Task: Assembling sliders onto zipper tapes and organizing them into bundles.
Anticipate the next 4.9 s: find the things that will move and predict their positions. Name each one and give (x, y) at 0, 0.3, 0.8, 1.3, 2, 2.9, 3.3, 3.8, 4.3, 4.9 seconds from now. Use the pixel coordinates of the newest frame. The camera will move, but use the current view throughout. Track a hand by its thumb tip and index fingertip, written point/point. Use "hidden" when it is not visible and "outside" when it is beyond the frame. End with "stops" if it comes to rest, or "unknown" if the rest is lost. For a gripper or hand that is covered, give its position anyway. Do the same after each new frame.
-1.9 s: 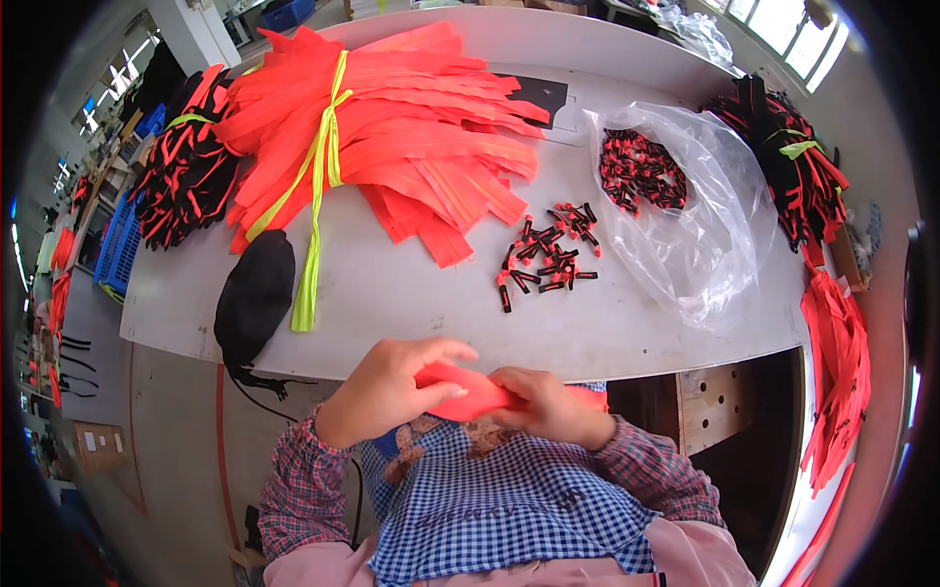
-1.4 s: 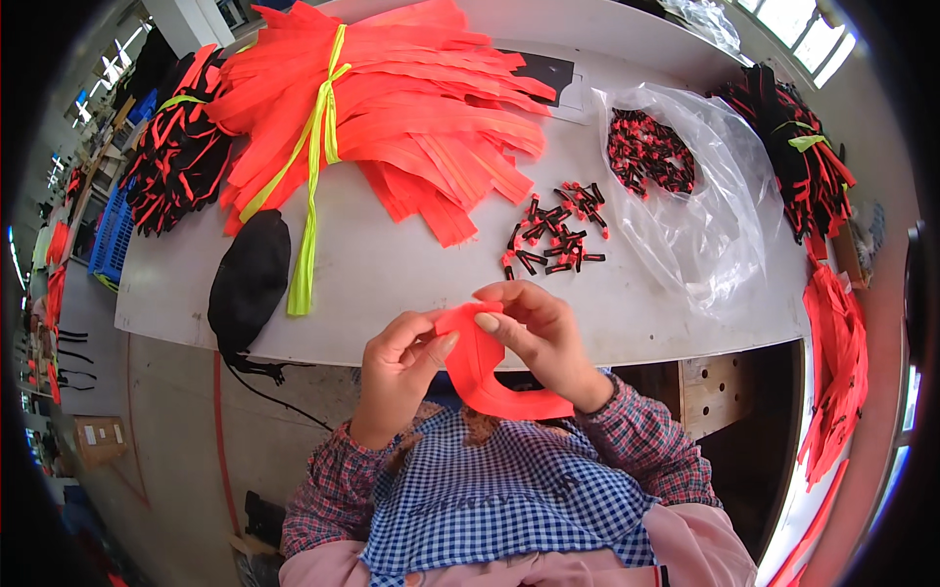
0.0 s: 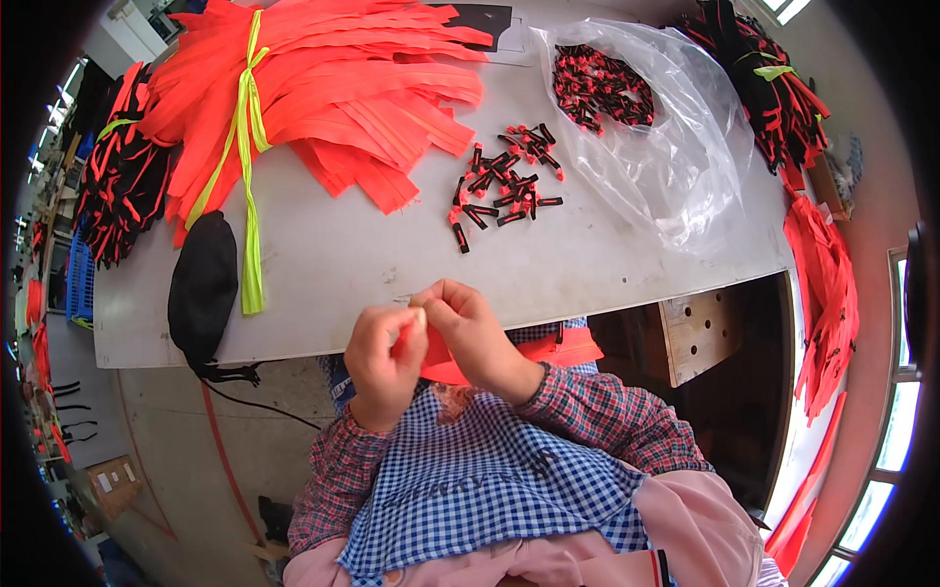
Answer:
red zipper tape: (458, 373) (461, 363) (462, 365) (477, 370) (476, 374) (485, 370) stops
red slider with black pull tab: (458, 235) (458, 221) (481, 252) (464, 304) (456, 311) (460, 297) (462, 295) (462, 294) (469, 312) (470, 327)
left hand: (425, 320)/(413, 311) (402, 315)/(394, 298) (398, 299)/(386, 285) (436, 318)/(432, 303) (438, 315)/(436, 299) (448, 317)/(448, 298) (444, 310)/(444, 296) (448, 312)/(446, 299) (432, 306)/(429, 277) (439, 322)/(437, 294)
right hand: (422, 295)/(418, 310) (451, 218)/(468, 221) (484, 227)/(486, 229) (470, 317)/(455, 288) (466, 324)/(451, 280) (472, 308)/(465, 273) (475, 309)/(465, 281) (474, 307)/(464, 279) (488, 277)/(473, 258) (468, 310)/(458, 302)

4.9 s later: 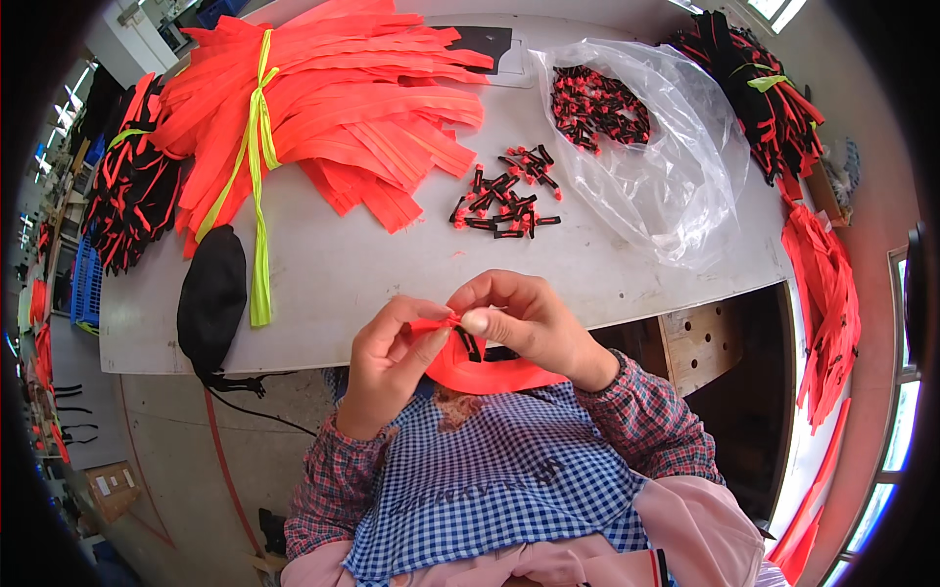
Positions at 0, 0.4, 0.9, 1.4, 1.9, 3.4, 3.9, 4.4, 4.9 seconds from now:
red slider with black pull tab: (466, 338) (464, 319) (470, 318) (407, 346) (410, 357) (428, 375) (431, 376) (427, 378) (441, 365)
left hand: (438, 334)/(436, 307) (453, 338)/(449, 309) (450, 331)/(452, 306) (440, 344)/(434, 328) (439, 374)/(442, 336) (456, 371)/(459, 351) (459, 372)/(462, 353) (464, 374)/(464, 353) (474, 350)/(464, 330)
right hand: (464, 322)/(456, 315) (469, 330)/(462, 315) (480, 322)/(460, 314) (474, 367)/(456, 357) (469, 364)/(466, 365) (469, 385)/(465, 354) (472, 383)/(468, 358) (469, 384)/(475, 358) (460, 343)/(457, 333)

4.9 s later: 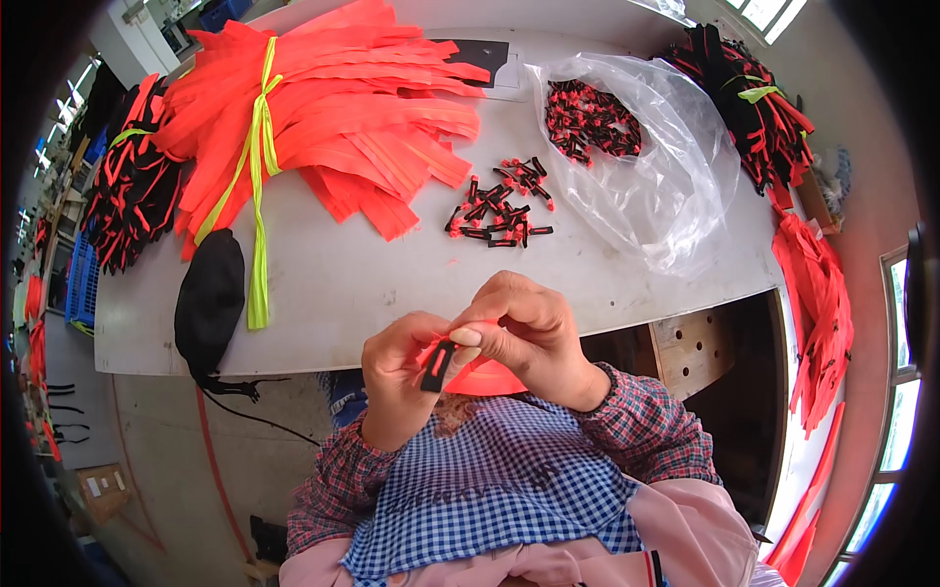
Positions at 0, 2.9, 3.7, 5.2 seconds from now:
red zipper tape: hidden hidden (370, 81) (343, 324)
left hand: (470, 348)/(461, 329) (114, 236)/(72, 218) (362, 141)/(344, 130) (440, 344)/(433, 331)
right hand: (458, 340)/(455, 330) (522, 229)/(525, 211) (491, 287)/(487, 263) (446, 351)/(441, 350)

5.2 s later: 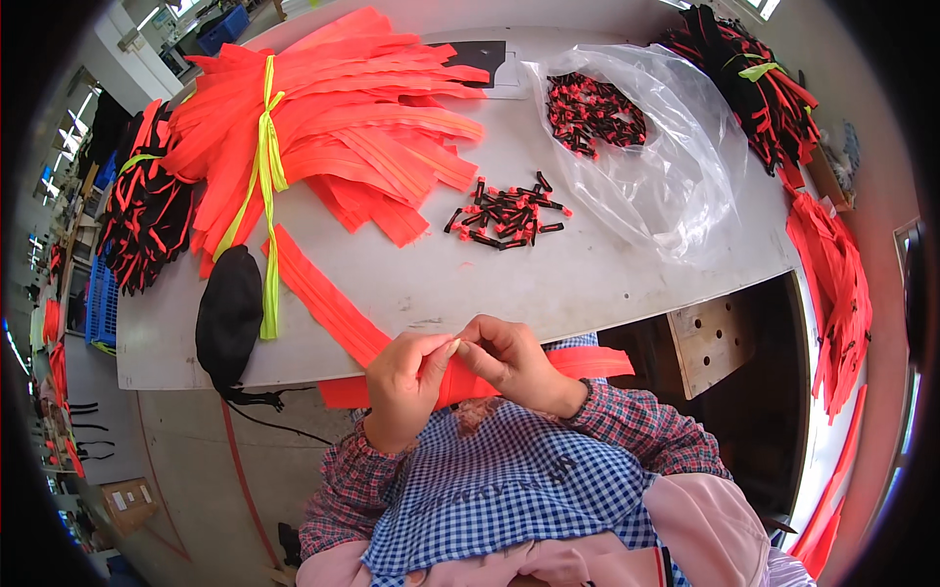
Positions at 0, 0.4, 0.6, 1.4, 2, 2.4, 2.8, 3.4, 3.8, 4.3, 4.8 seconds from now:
red slider with black pull tab: hidden hidden hidden (508, 320) (475, 331) (463, 357) (448, 369) (461, 371) (455, 390) (458, 375) (464, 379)
left hand: (452, 347)/(444, 335) (463, 352)/(457, 336) (436, 347)/(432, 334) (447, 332)/(443, 315) (458, 345)/(456, 325) (443, 338)/(443, 305) (435, 347)/(446, 317) (450, 362)/(448, 335) (450, 373)/(452, 356) (454, 375)/(458, 363) (462, 375)/(464, 359)
right hand: (458, 354)/(454, 353) (464, 318)/(458, 333) (494, 247)/(494, 247) (502, 301)/(491, 288) (479, 342)/(470, 315) (473, 337)/(458, 331) (464, 342)/(462, 350) (466, 353)/(456, 337) (462, 385)/(460, 359) (467, 390)/(464, 365) (475, 391)/(472, 375)

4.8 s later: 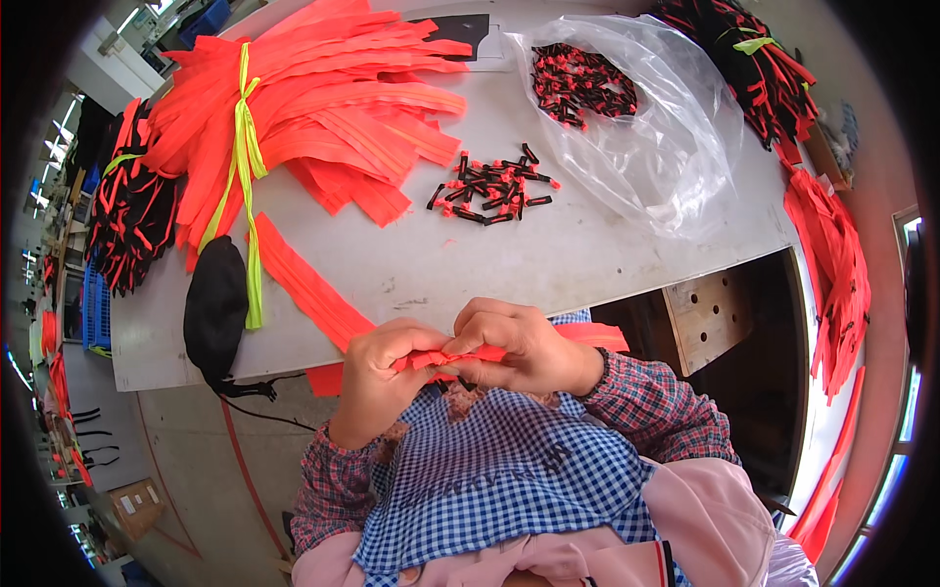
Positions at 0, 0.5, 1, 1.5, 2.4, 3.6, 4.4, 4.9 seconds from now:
red zipper tape: (341, 320) (337, 322) (443, 309) (491, 311) (459, 349) (433, 373) (436, 374) (428, 376)
red slider with black pull tab: (446, 365) (453, 369) (499, 347) (531, 330) (538, 367) (475, 375) (472, 379) (465, 381)
left hand: (444, 360)/(445, 344) (460, 340)/(451, 333) (430, 345)/(417, 324) (316, 333)/(318, 323) (431, 324)/(419, 282) (342, 319)/(339, 306) (407, 320)/(404, 301) (400, 320)/(401, 301)
right hand: (458, 377)/(453, 361) (459, 339)/(466, 335) (694, 142)/(673, 141) (725, 265)/(732, 279) (437, 316)/(431, 307) (504, 212)/(506, 212) (427, 312)/(418, 290) (420, 311)/(413, 288)

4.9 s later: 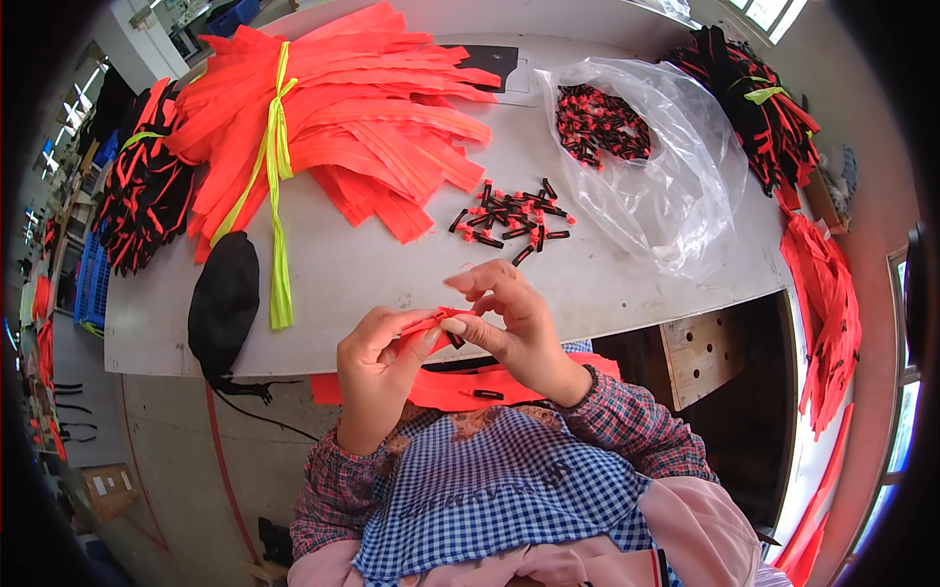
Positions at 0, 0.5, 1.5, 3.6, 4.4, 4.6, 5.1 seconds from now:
red zipper tape: (452, 386) (458, 379) (448, 390) (506, 253) (500, 381) (491, 377) (500, 367)
red slider with black pull tab: (452, 332) (433, 357) (467, 359) (433, 356) (444, 369) (447, 367) hidden
left hand: (429, 331)/(432, 313) (416, 334)/(419, 299) (430, 365)/(430, 349) (419, 345)/(411, 337) (429, 393)/(431, 367) (432, 392)/(435, 369) (443, 366)/(448, 350)
right hand: (451, 323)/(446, 301) (452, 333)/(442, 334) (442, 375)/(441, 351) (803, 75)/(777, 60) (581, 262)/(586, 249) (521, 235)/(541, 204) (573, 140)/(597, 124)

